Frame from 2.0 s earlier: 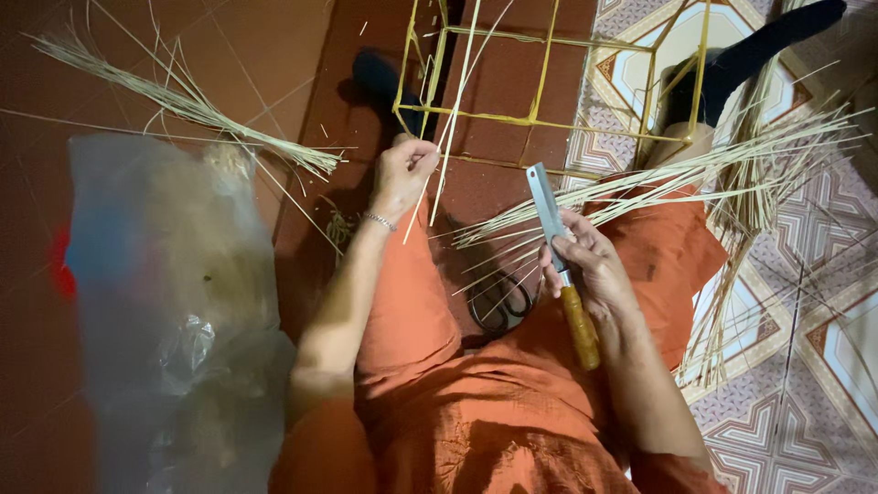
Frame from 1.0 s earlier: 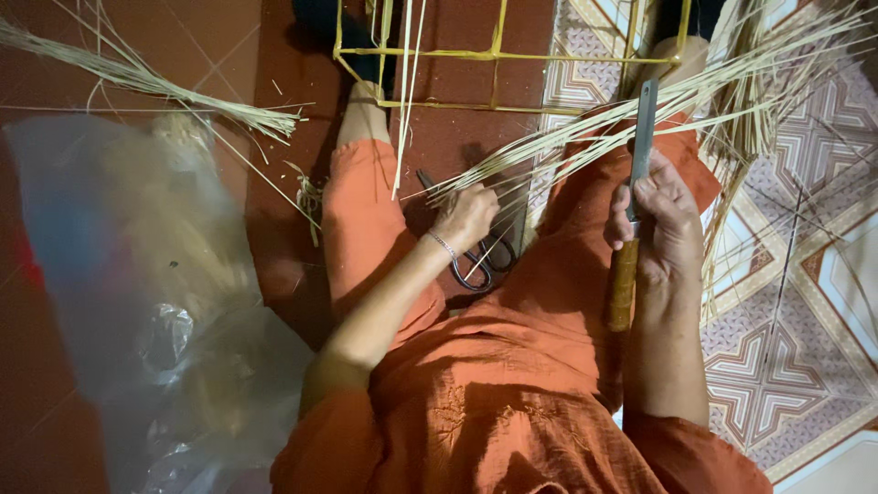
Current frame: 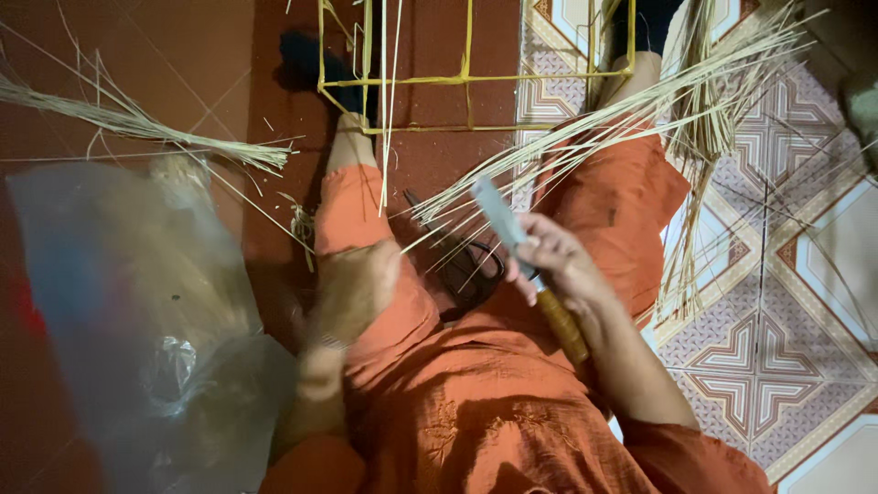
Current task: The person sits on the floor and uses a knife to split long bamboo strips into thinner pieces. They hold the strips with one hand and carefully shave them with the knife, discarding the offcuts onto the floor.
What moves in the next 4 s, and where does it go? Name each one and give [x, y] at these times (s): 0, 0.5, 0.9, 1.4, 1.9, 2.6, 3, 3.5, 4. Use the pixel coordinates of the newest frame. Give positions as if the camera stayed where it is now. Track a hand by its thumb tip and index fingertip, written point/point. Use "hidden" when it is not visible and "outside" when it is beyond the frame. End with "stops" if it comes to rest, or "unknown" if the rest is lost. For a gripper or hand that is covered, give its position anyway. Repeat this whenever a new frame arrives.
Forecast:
knife with wooden handle: [530, 269] [474, 326] [461, 297] [438, 278] [404, 332] [419, 299] [436, 284] [423, 297] [430, 294]
thin bamboo strip: [562, 162] [426, 128] [450, 122] [444, 174] [424, 218] [431, 221] [442, 216] [451, 203] [454, 204]
left hand: [390, 256]/[386, 264] [296, 291]/[298, 295] [405, 272]/[408, 263] [387, 299]/[392, 290] [369, 323]/[369, 317] [330, 368]/[334, 362] [313, 380]/[314, 380] [345, 360]/[351, 338] [338, 349]/[345, 345]
right hand: [519, 244]/[507, 226] [457, 313]/[430, 283] [440, 275]/[428, 241] [421, 258]/[411, 238] [388, 317]/[383, 304] [405, 284]/[405, 270] [422, 264]/[425, 249] [409, 281]/[415, 269] [416, 277]/[418, 265]

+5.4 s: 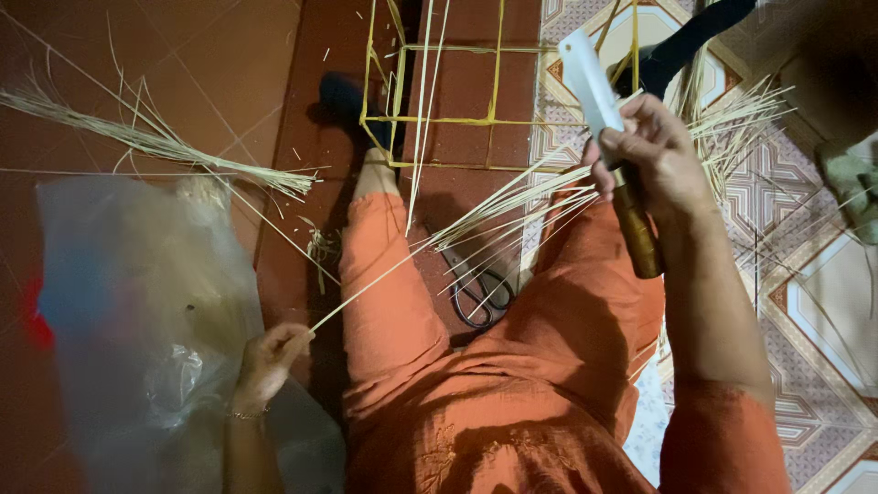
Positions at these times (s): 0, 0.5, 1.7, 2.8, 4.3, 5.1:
knife with wooden handle: [613, 155] [538, 203] [390, 308] [418, 260] [457, 207] [420, 256]
thin bamboo strip: [469, 220] [373, 154] [422, 199] [430, 180] [427, 205] [445, 160]
left hand: [308, 336]/[312, 336] [319, 282]/[328, 274] [364, 292]/[367, 293] [350, 314]/[354, 311] [301, 352]/[306, 353] [371, 293]/[376, 288]
right hand: [610, 131]/[610, 124] [533, 195]/[533, 168] [373, 300]/[366, 283] [407, 248]/[407, 236] [448, 192]/[449, 179] [409, 239]/[411, 229]

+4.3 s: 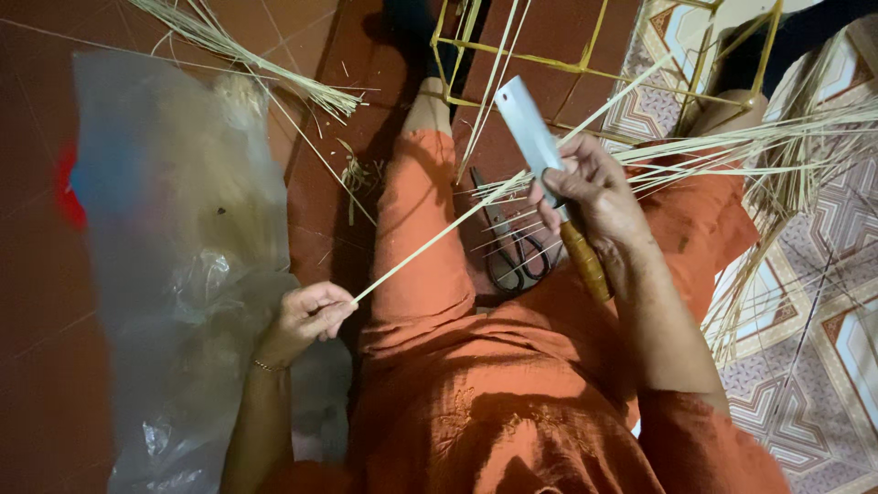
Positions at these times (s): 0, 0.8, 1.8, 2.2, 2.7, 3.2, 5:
knife with wooden handle: [554, 192] [501, 240] [516, 234] [552, 207] [513, 237] [558, 203] [651, 208]
thin bamboo strip: [514, 181] [554, 134] [552, 162] [555, 161] [552, 153] [554, 160] [503, 40]
left hand: [345, 308]/[349, 310] [432, 265]/[437, 261] [410, 278]/[420, 269] [392, 293]/[403, 289] [415, 282]/[421, 269] [392, 290]/[401, 283] outside
right hand: [549, 173]/[553, 158] [493, 219]/[497, 207] [506, 214]/[511, 207] [541, 187]/[543, 177] [502, 218]/[505, 207] [552, 185]/[553, 175] [656, 182]/[646, 177]

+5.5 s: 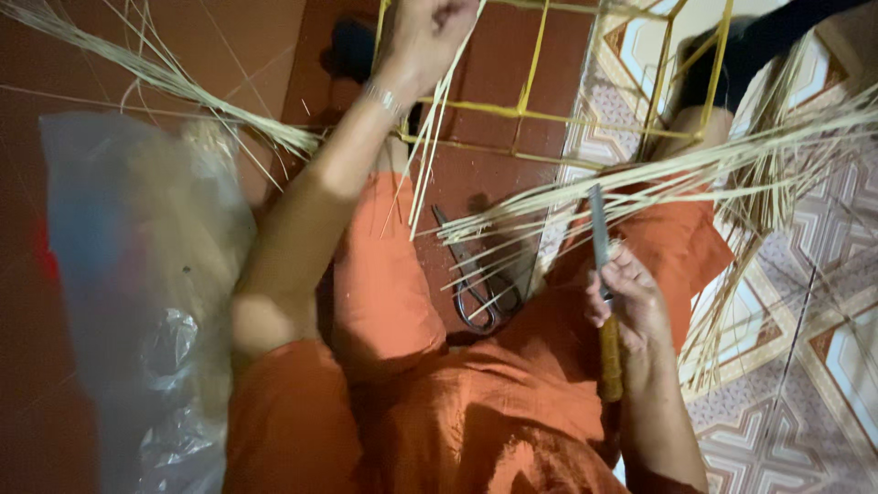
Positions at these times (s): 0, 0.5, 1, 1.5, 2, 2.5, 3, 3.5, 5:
knife with wooden handle: [605, 292] [622, 345] [615, 360] [515, 406] [487, 414] [456, 388] [415, 400] [444, 370] [398, 408]
thin bamboo strip: hidden hidden [658, 237] [633, 268] [528, 193] [485, 252] [483, 279] [489, 284] [461, 281]
left hand: outside/[478, 8] [481, 275]/[478, 277] [489, 284]/[484, 282] [427, 340]/[426, 335] [387, 324]/[393, 313] [387, 352]/[398, 357] [379, 384]/[389, 387] [346, 412]/[358, 411] [367, 387]/[373, 381]
right hand: [609, 269]/[607, 262] [635, 326]/[626, 310] [628, 339]/[621, 328] [506, 392]/[491, 357] [478, 404]/[461, 352] [440, 373]/[430, 326] [400, 388]/[394, 373] [434, 356]/[435, 342] [388, 399]/[381, 378]

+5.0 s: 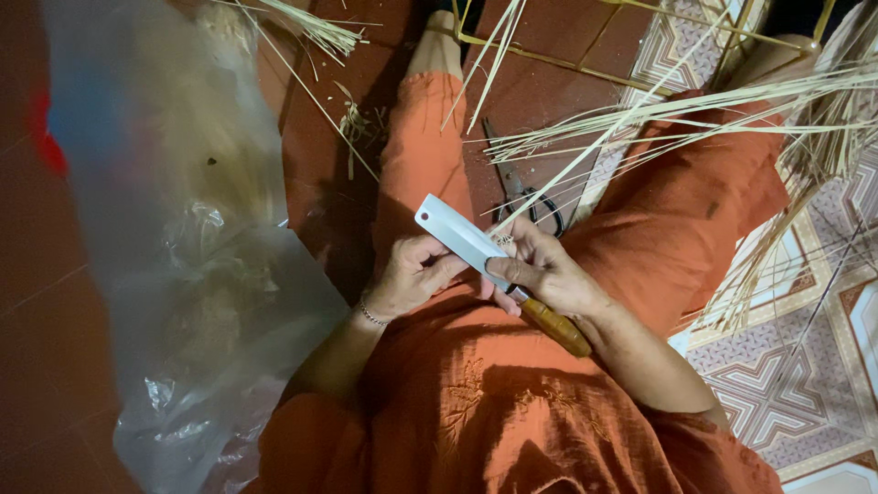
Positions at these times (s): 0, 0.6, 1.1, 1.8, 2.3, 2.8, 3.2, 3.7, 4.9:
knife with wooden handle: [502, 276] [514, 263] [535, 240] [584, 191] [609, 174] [613, 167] [554, 177] [545, 189] [707, 133]
thin bamboo strip: [590, 148] [585, 154] [579, 156] [555, 172] [548, 167] [533, 169] [515, 161] [557, 135] [569, 152]
left hand: [462, 259]/[466, 255] [444, 279]/[451, 274] [427, 289]/[434, 286] [367, 296]/[373, 295] [324, 295]/[330, 293] [317, 282]/[304, 268] [402, 222]/[377, 171] [461, 200]/[457, 202] [388, 247]/[384, 251]
right hand: [493, 265]/[485, 247] [509, 250]/[508, 234] [531, 223]/[534, 213] [582, 174]/[588, 158] [608, 157]/[615, 140] [614, 150]/[623, 127] [554, 152]/[560, 133] [541, 171]/[542, 150] [712, 103]/[726, 82]

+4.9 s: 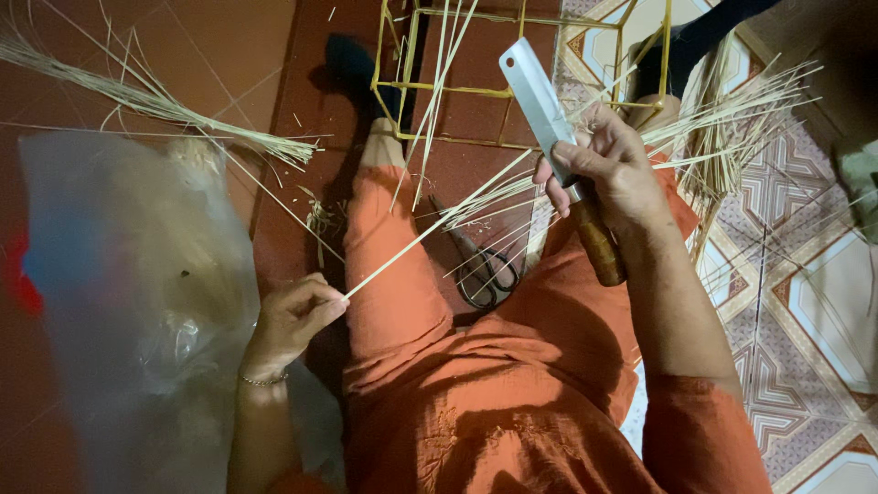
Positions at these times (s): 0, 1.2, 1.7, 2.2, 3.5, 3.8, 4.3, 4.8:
knife with wooden handle: [565, 165] [476, 239] [483, 239] [464, 261] [461, 278] [471, 259] [552, 208] [468, 278]
thin bamboo strip: [473, 196] [487, 174] [478, 173] [500, 172] [246, 289] [305, 257] [409, 249] [451, 239]
left hand: [344, 303]/[341, 307] [401, 258]/[406, 254] [390, 269]/[394, 263] [413, 272]/[415, 268] [375, 241]/[367, 240] [417, 252]/[421, 245] [383, 266]/[385, 257] [426, 268]/[431, 261]
right hand: [561, 143]/[565, 128] [463, 227]/[460, 209] [474, 228]/[465, 197] [453, 246]/[450, 234] [449, 262]/[430, 217] [460, 243]/[447, 210] [547, 189]/[544, 150] [460, 262]/[454, 248]

